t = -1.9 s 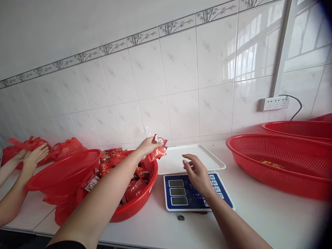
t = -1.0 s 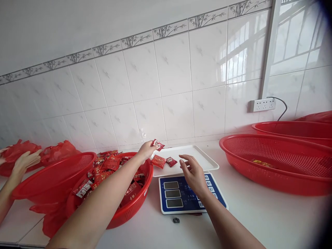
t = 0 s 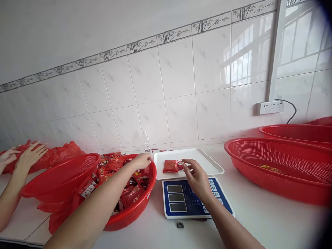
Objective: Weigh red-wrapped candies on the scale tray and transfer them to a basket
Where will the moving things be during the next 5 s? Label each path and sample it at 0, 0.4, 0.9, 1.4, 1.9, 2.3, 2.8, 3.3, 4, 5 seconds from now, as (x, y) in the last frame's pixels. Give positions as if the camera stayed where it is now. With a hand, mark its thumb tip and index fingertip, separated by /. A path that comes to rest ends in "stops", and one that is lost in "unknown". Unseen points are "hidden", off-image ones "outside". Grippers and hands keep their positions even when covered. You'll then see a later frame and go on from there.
few small red candies: hidden hidden hidden hidden hidden hidden (137, 157) (139, 158) (161, 157) hidden
left hand: (150, 163)/(153, 163) (141, 179)/(140, 176) (137, 182)/(140, 181) (136, 190)/(146, 179) (136, 188)/(147, 180) (135, 182)/(144, 179) (141, 157)/(139, 159) (143, 157)/(143, 157) (165, 158)/(164, 157) (142, 174)/(143, 173)

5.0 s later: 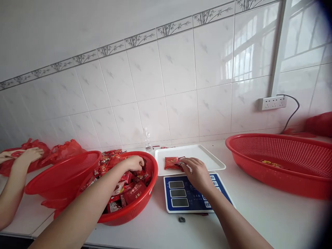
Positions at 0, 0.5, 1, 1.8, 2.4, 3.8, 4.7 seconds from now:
red candy packet: hidden hidden hidden (145, 160) (167, 164) (165, 162) hidden
left hand: (143, 171)/(144, 169) (146, 169)/(147, 165) (144, 183)/(148, 170) (142, 159)/(142, 161) (167, 158)/(167, 155) (144, 186)/(147, 179) (170, 152)/(170, 149)
right hand: (182, 164)/(178, 161) (184, 163)/(179, 162) (183, 164)/(179, 163) (184, 163)/(180, 162) (184, 164)/(180, 163) (183, 163)/(180, 163) (194, 155)/(191, 156)

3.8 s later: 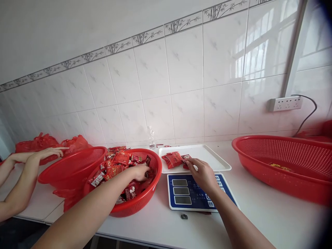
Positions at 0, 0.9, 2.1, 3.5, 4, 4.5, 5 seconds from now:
red and white candy: hidden (179, 153) (178, 161) (178, 161) hidden hidden hidden
handful of red candies: hidden hidden (182, 161) (182, 161) (175, 156) (180, 145) (252, 148)
left hand: (147, 182)/(151, 176) (174, 151)/(175, 148) (150, 180)/(154, 176) (149, 151)/(150, 150) (152, 155)/(153, 151) stops
right hand: (187, 161)/(184, 162) (200, 154)/(196, 155) (190, 162)/(187, 161) (181, 160)/(183, 151) (169, 162)/(173, 156) (180, 147)/(184, 147) (246, 144)/(258, 144)

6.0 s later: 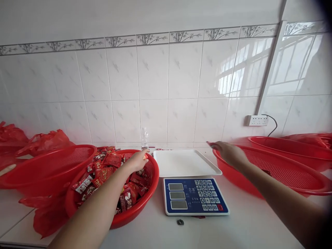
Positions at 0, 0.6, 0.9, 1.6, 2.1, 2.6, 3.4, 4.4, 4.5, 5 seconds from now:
small orange-red candy: (146, 156) (168, 160) (177, 165) stops
few small red candies: hidden hidden hidden hidden hidden hidden (144, 158) (173, 163) (173, 163) (171, 164)
left hand: (147, 159)/(149, 151) (170, 164)/(171, 155) (150, 164)/(151, 164) (146, 185)/(149, 181) (139, 173)/(143, 168) (146, 183)/(150, 178) (138, 164)/(143, 158) (171, 175)/(171, 159) (174, 175)/(171, 159) (146, 171)/(142, 169)

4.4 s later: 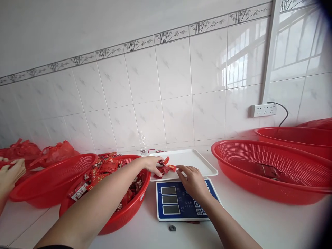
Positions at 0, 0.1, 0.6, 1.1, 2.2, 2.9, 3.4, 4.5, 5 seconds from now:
large red candy packet: hidden hidden hidden hidden (171, 164) (172, 166) (171, 166) (171, 159) (126, 141)
left hand: (162, 179)/(165, 162) (165, 178)/(165, 162) (138, 176)/(135, 174) (124, 190)/(118, 190) (175, 172)/(172, 163) (147, 166)/(149, 166) (160, 164)/(166, 160) (173, 153)/(169, 148) (128, 135)/(123, 133)

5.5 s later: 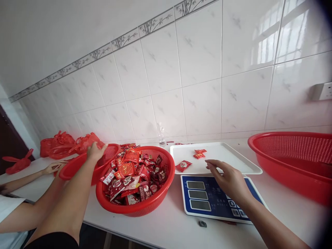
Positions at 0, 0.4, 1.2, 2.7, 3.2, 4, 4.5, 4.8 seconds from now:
bunch of red and orange candies: (194, 158) (194, 158) (211, 152) hidden hidden hidden hidden hidden
bunch of dark red candies: hidden hidden hidden hidden (156, 152) (194, 159) (192, 161) (192, 161)
right hand: (210, 164)/(205, 162) (215, 159)/(210, 158) (220, 158)/(213, 155) (214, 161)/(209, 159) (215, 160)/(209, 159) (216, 159)/(210, 157) (209, 164)/(204, 160) (205, 168)/(201, 164)

